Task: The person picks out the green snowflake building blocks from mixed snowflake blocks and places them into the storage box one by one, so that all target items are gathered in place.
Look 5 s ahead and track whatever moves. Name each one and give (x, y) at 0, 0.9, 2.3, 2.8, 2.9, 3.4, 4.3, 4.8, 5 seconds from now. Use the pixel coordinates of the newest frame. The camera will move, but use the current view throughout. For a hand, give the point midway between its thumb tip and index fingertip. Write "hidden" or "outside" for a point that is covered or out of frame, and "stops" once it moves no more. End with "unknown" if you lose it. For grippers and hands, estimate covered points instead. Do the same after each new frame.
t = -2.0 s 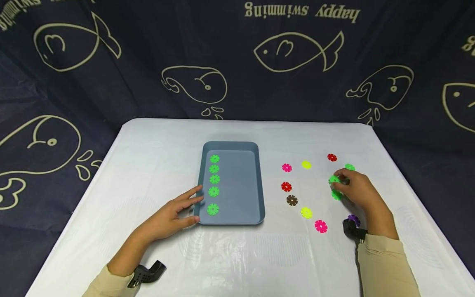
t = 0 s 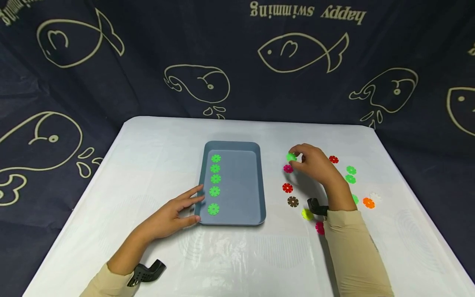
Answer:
green snowflake block: (292, 157) (259, 146) (232, 150) (229, 153) (229, 155) stops
right hand: (292, 159) (259, 148) (231, 152) (228, 156) stops

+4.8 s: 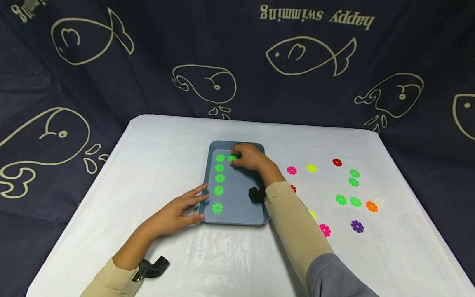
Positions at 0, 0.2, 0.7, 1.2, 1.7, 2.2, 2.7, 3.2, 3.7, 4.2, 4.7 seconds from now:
right hand: (231, 159) (230, 159) (231, 155) (243, 154) (264, 162) (287, 169) (314, 178) (336, 188) (341, 198) (341, 202) (341, 203)

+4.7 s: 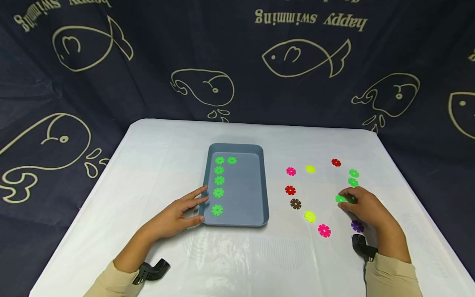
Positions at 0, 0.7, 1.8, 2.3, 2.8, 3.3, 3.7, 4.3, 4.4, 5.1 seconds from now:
green snowflake block: (341, 199) (339, 196) (337, 192) (331, 191) (322, 190) (311, 188) (299, 180) (282, 173) (280, 171) (264, 163)
right hand: (341, 203) (340, 201) (337, 195) (331, 195) (322, 194) (311, 191) (299, 184) (281, 176) (279, 175) (263, 166)

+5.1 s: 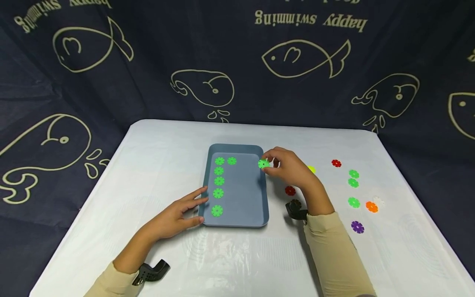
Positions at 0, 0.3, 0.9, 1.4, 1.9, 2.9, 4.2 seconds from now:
green snowflake block: (263, 164) (256, 161) (244, 161) (237, 161) (233, 164) (232, 170) (232, 171)
right hand: (263, 167) (255, 164) (243, 163) (235, 163) (232, 166) (230, 172) (231, 173)

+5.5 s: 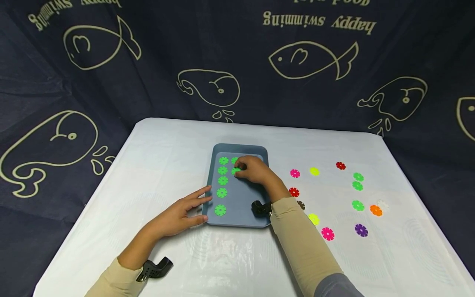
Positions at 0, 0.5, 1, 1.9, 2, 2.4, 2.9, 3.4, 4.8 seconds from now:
right hand: (235, 172) (235, 170) (235, 166) (255, 160) (259, 161) (281, 166) (318, 177) (346, 190) (358, 207)

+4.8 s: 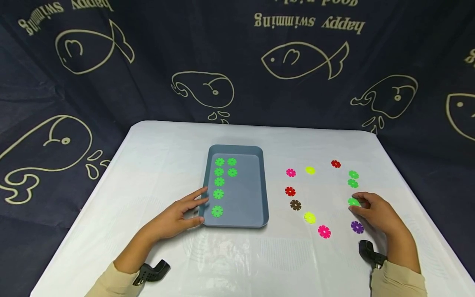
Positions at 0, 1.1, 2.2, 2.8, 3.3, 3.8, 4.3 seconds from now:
green snowflake block: (354, 202) (353, 203) (350, 196) (342, 194) (330, 193) (320, 189) (304, 183)
right hand: (354, 205) (353, 206) (350, 199) (341, 195) (329, 195) (319, 191) (303, 185)

